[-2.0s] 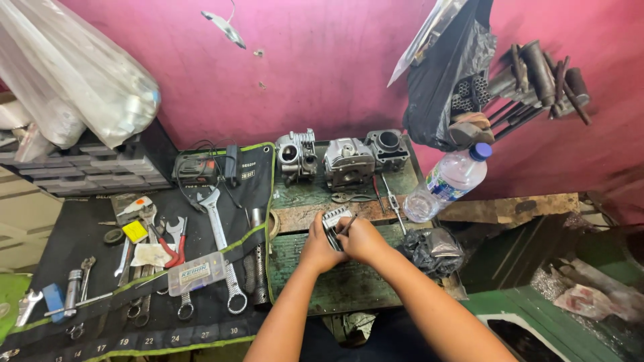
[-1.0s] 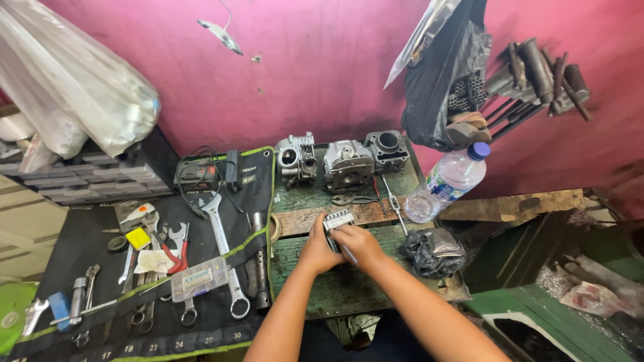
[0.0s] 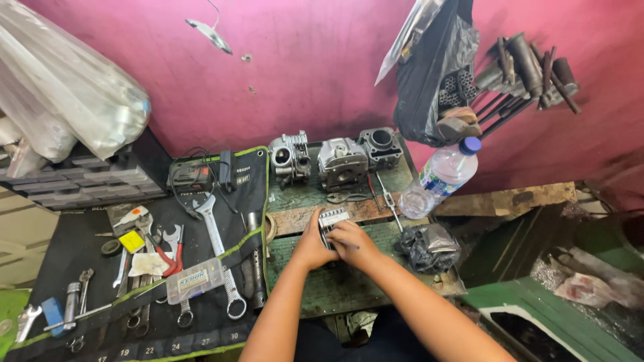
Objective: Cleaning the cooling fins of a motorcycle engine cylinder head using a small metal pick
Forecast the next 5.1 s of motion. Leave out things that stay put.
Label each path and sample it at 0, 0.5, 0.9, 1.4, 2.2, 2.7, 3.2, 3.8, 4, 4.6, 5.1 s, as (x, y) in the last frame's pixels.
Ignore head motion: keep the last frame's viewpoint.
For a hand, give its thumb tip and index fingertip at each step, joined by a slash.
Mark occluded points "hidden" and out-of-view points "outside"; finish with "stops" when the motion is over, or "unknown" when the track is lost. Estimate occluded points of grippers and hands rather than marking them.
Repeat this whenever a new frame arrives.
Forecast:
finned metal engine cylinder: (331, 225) (332, 224) (329, 228) (333, 224) (332, 225) (332, 235) stops
thin metal pick: (344, 243) (338, 250) (328, 232) (331, 238) (339, 256) (348, 220) (385, 225) (364, 221) (371, 219) (374, 223) (381, 220)
left hand: (343, 254)/(323, 209) (344, 254)/(324, 210) (347, 255)/(320, 207) (346, 252)/(321, 205) (345, 250)/(319, 206) (346, 255)/(313, 208) (344, 253)/(316, 226) (343, 255)/(321, 225) (344, 254)/(321, 224) (346, 248)/(318, 226) (337, 242)/(314, 228)
right hand: (329, 239)/(327, 240) (331, 234)/(324, 234) (326, 231)/(327, 231) (329, 234)/(330, 235) (330, 236)/(327, 236) (333, 226)/(334, 227) (357, 225)/(357, 220) (345, 226)/(342, 219) (351, 221)/(348, 215) (351, 225)/(349, 219) (357, 221)/(354, 215)

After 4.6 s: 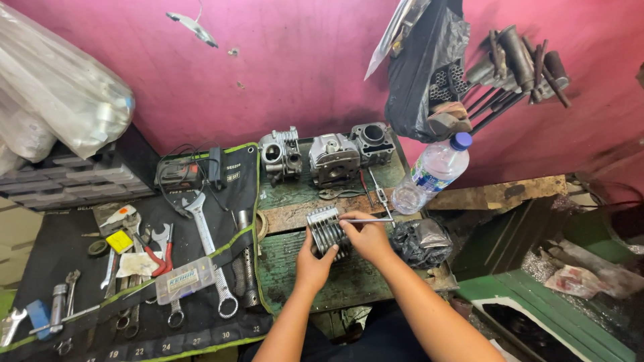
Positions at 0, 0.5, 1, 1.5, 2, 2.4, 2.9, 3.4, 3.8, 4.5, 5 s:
finned metal engine cylinder: (327, 233) (326, 236) (327, 235) (329, 240) (317, 245) (323, 235) (317, 234) stops
thin metal pick: (365, 220) (372, 218) (349, 212) (361, 205) (366, 222) (362, 228) (371, 231) (347, 231) (344, 244) (345, 245) (338, 235)
left hand: (337, 246)/(309, 225) (328, 240)/(304, 226) (335, 237)/(310, 225) (331, 239)/(318, 226) (321, 235)/(322, 226) (328, 230)/(318, 210) (316, 212)/(312, 194) (306, 208)/(314, 198) (308, 208)/(318, 200) (307, 207)/(312, 199) (314, 210)/(314, 200)
right hand: (342, 223)/(340, 217) (348, 219)/(345, 212) (332, 216)/(330, 211) (340, 211)/(338, 207) (346, 221)/(342, 216) (345, 225)/(339, 220) (350, 228)/(345, 220) (327, 222)/(324, 219) (323, 232)/(321, 228) (330, 240)/(326, 239) (327, 237)/(326, 238)

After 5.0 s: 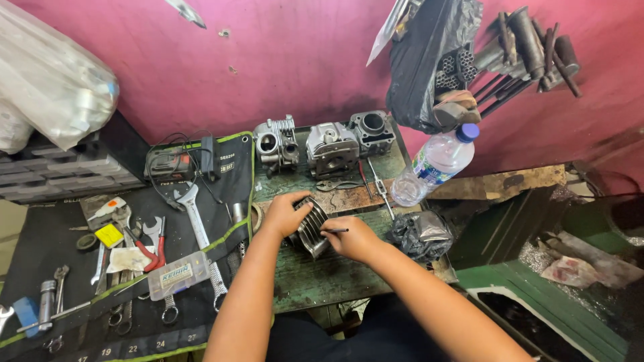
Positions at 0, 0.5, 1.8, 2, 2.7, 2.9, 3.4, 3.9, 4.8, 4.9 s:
thin metal pick: (335, 230) (338, 235) (351, 233) (347, 233) (339, 235) (336, 243) (336, 243) (338, 239) (341, 240) (342, 233)
right hand: (324, 233)/(323, 233) (325, 237)/(328, 237) (328, 231)/(326, 228) (324, 228)/(321, 225) (327, 243)/(327, 242) stops

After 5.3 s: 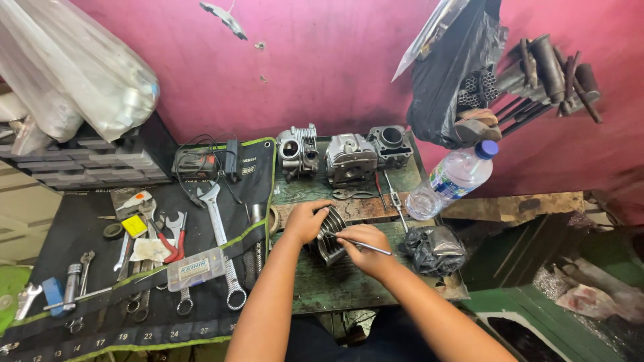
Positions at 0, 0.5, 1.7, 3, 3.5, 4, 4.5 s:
thin metal pick: (362, 244) (360, 257) (363, 244) (351, 250) (350, 253) (373, 236) (378, 234)
right hand: (339, 239)/(337, 239) (339, 257)/(338, 255) (342, 246)/(339, 245) (337, 255)/(336, 253) (332, 252)/(331, 251) (352, 243)/(349, 243) (365, 234)/(365, 229)

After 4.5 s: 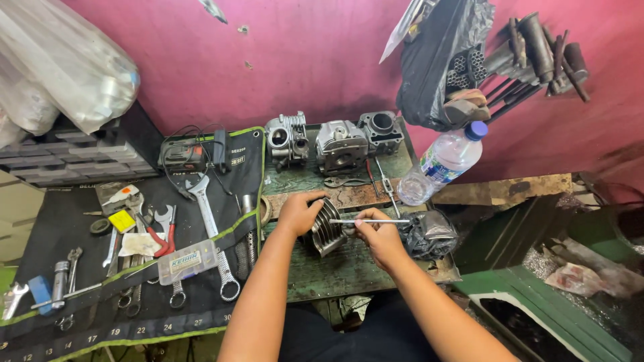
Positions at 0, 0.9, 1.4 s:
thin metal pick: (369, 221) (356, 251) (363, 255)
right hand: (357, 221)/(356, 216) (339, 237)/(334, 231) (347, 242)/(339, 237)

